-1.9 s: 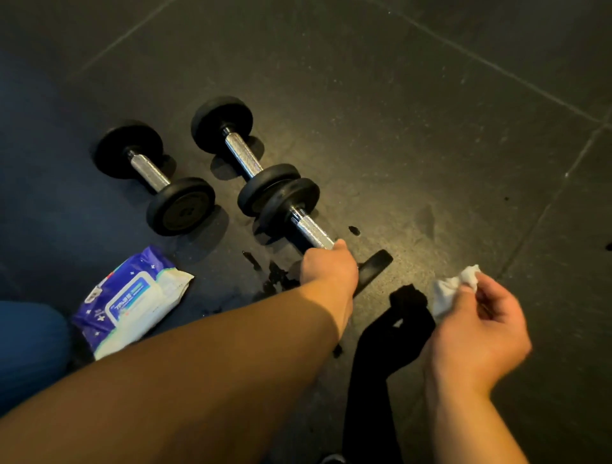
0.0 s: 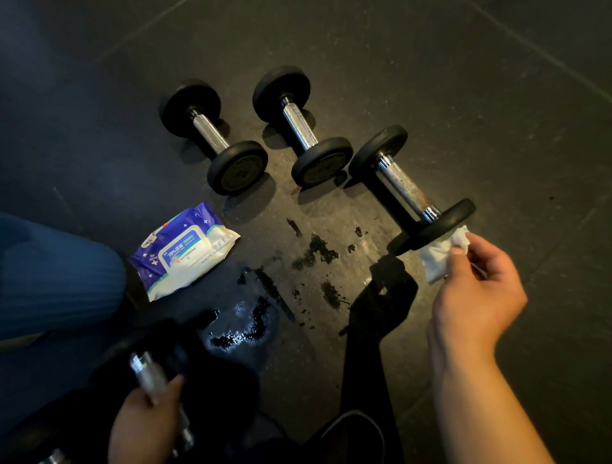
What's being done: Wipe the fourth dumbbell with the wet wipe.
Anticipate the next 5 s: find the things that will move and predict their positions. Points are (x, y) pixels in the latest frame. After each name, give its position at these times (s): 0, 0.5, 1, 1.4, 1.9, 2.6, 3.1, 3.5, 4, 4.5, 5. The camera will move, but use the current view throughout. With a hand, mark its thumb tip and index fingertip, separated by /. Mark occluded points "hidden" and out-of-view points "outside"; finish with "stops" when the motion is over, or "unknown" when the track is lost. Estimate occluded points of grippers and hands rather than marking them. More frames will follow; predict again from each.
black dumbbell with chrome handle: (161, 397) (303, 289) (300, 309) (293, 308) (288, 303) (286, 287) (279, 262) (274, 245) (274, 241) (279, 273) (289, 300)
white wet wipe: (442, 254) (451, 281) (379, 311) (332, 300) (328, 276) (317, 254) (311, 236) (306, 219) (303, 212) (311, 239) (317, 266)
left hand: (181, 378)/(172, 397) (311, 299)/(300, 280) (275, 351)/(256, 269) (263, 364)/(236, 275) (261, 344)/(245, 269) (247, 338)/(233, 271) (260, 320)/(233, 240) (252, 308)/(226, 229) (248, 301)/(226, 219) (252, 330)/(231, 251) (257, 353)/(236, 274)
right hand: (458, 246)/(470, 232) (467, 275)/(475, 258) (388, 320)/(386, 301) (330, 331)/(324, 303) (314, 334)/(321, 290) (301, 304)/(312, 258) (292, 291)/(306, 240) (288, 276)/(302, 225) (285, 267)/(299, 218) (293, 293)/(307, 241) (300, 329)/(314, 270)

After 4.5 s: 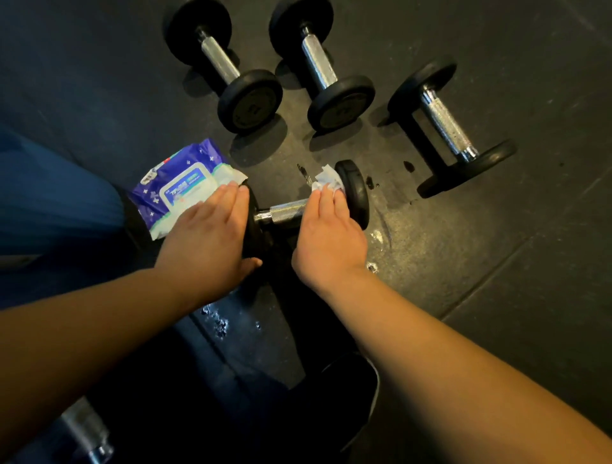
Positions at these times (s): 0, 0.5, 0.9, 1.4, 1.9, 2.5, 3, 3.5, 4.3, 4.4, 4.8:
black dumbbell with chrome handle: (295, 210) (303, 238) (305, 254) (312, 278) (304, 245) (305, 230) (303, 227) (299, 215) (297, 202) stops
white wet wipe: (328, 180) (332, 207) (338, 222) (344, 247) (334, 220) (304, 217) (319, 212) (303, 206) (304, 189) (299, 190) (295, 197)
left hand: (263, 266)/(245, 183) (267, 288)/(249, 208) (274, 305)/(258, 221) (277, 330)/(256, 249) (261, 258)/(252, 211) (266, 264)/(250, 196) (262, 254)/(249, 193) (257, 230)/(248, 179) (262, 247)/(248, 171) (262, 249)/(248, 171) (261, 254)/(247, 172)
right hand: (305, 234)/(323, 182) (310, 269)/(328, 212) (314, 283)/(332, 225) (317, 310)/(337, 250) (306, 289)/(321, 230) (299, 279)/(294, 238) (314, 268)/(315, 226) (310, 235)/(305, 221) (308, 219)/(308, 216) (303, 220)/(304, 220) (309, 202)/(305, 204)

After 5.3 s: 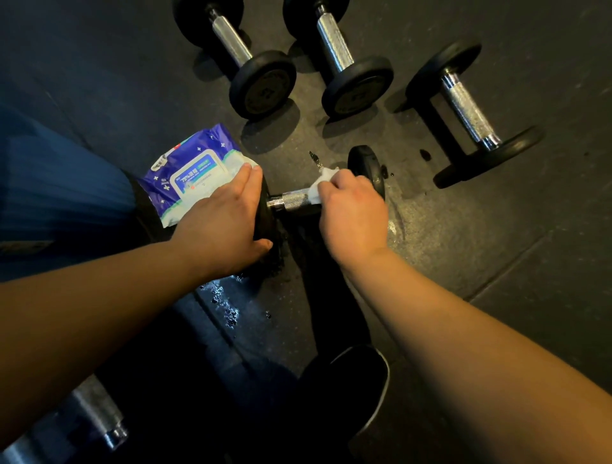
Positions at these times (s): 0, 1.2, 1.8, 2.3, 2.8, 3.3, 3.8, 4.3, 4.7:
black dumbbell with chrome handle: (311, 195) (320, 236) (328, 266) (330, 279) (322, 258) (316, 213) (309, 179) stops
white wet wipe: (320, 184) (323, 229) (310, 261) (309, 275) (321, 250) (325, 207) (302, 182) (274, 184) (278, 178)
left hand: (274, 246)/(260, 162) (289, 273)/(270, 200) (282, 314)/(266, 239) (294, 329)/(276, 245) (283, 282)/(265, 217) (287, 253)/(265, 173) (273, 216)/(251, 151) (261, 217)/(248, 153) (265, 213)/(252, 144)
right hand: (333, 206)/(333, 200) (334, 242)/(331, 239) (322, 265)/(321, 263) (320, 280)/(321, 278) (334, 260)/(333, 255) (336, 217)/(335, 211) (319, 194)/(314, 186) (285, 192)/(284, 190) (291, 185)/(290, 185)

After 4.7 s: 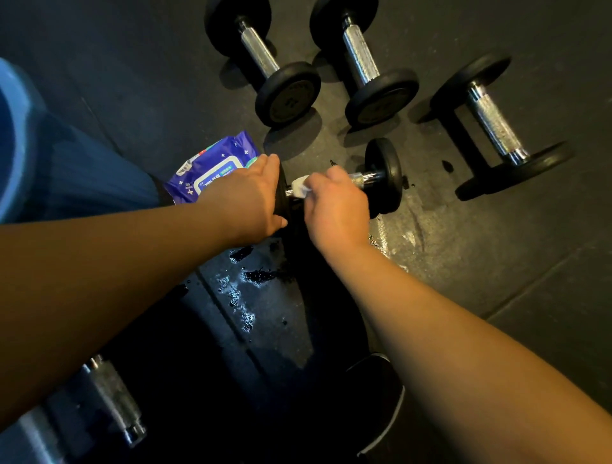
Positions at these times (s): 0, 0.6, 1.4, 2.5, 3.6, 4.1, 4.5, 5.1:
black dumbbell with chrome handle: (332, 186) (332, 197) (339, 221) (348, 259) (345, 244) (341, 215) (340, 202) (336, 181)
white wet wipe: (300, 187) (307, 186) (299, 222) (305, 258) (302, 246) (299, 219) (295, 210) (296, 187)
left hand: (286, 222)/(276, 153) (285, 229)/(279, 171) (292, 256)/(281, 186) (299, 298)/(291, 244) (292, 265)/(286, 224) (287, 267)/(284, 184) (282, 249)/(279, 180) (276, 215)/(279, 151)
right hand: (312, 194)/(312, 194) (316, 189)/(313, 185) (305, 229)/(302, 228) (311, 271)/(309, 271) (308, 258)/(309, 258) (307, 231)/(308, 227) (302, 223)/(301, 218) (308, 198)/(305, 195)

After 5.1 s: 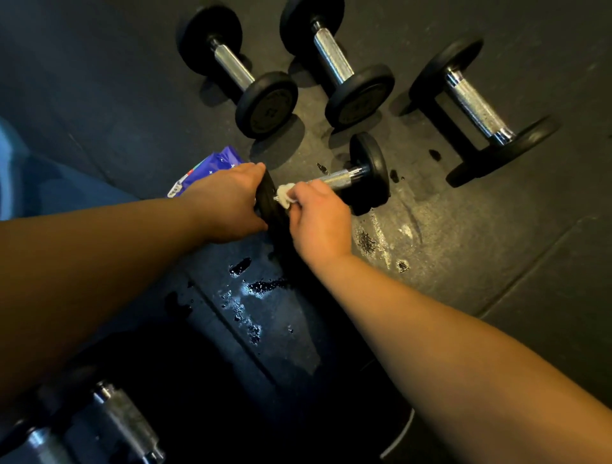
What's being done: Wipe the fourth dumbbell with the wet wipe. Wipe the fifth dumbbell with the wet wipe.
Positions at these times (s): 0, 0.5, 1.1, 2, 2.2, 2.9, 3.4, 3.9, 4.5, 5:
black dumbbell with chrome handle: (323, 184) (314, 178) (315, 180) (311, 197) (315, 205) (326, 244) (328, 260) (335, 281) (342, 280) (384, 248)
white wet wipe: (285, 195) (326, 187) (291, 186) (304, 191) (306, 200) (330, 221) (328, 233) (333, 252) (348, 250) (421, 222)
left hand: (267, 225)/(263, 162) (276, 234)/(262, 169) (275, 239)/(263, 170) (275, 248)/(266, 172) (279, 255)/(271, 190) (276, 308)/(284, 264) (297, 292)/(276, 216) (307, 315)/(288, 247) (316, 312)/(303, 246) (352, 277)/(340, 257)
right hand: (298, 205)/(294, 202) (338, 193)/(333, 187) (302, 201)/(303, 197) (318, 196)/(313, 194) (319, 203)/(314, 201) (343, 227)/(338, 224) (343, 243)/(340, 242) (343, 259)/(338, 257) (356, 257)/(354, 256) (432, 219)/(425, 202)

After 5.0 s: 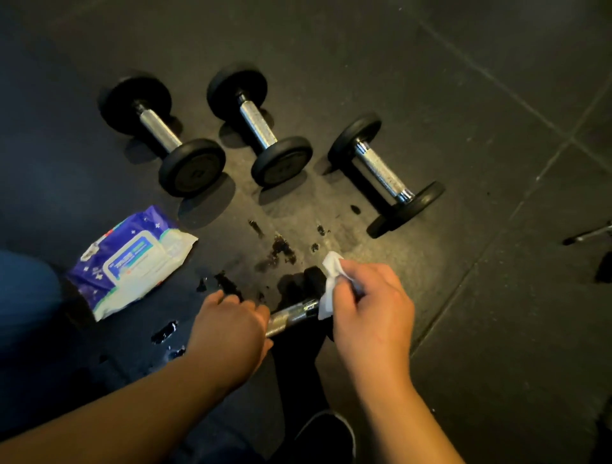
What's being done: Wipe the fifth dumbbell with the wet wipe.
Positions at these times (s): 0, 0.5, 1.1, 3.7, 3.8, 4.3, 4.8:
black dumbbell with chrome handle: (290, 317) (320, 254) (343, 206) (337, 215) stops
black dumbbell with chrome handle: hidden hidden hidden outside (99, 459) (188, 374) (250, 302)
white wet wipe: (332, 282) (401, 277) (421, 277) (324, 290) (321, 289) (336, 295) (335, 295)
left hand: (277, 337)/(267, 316) (315, 278)/(296, 288) (351, 215)/(339, 230) (34, 441)/outside (59, 415)/(4, 413) (145, 356)/(172, 296) (210, 280)/(248, 212)
right hand: (341, 279)/(334, 263) (411, 268)/(416, 251) (430, 270)/(441, 252) (336, 275)/(337, 257) (332, 277)/(335, 259) (350, 284)/(348, 267) (350, 284)/(351, 264)

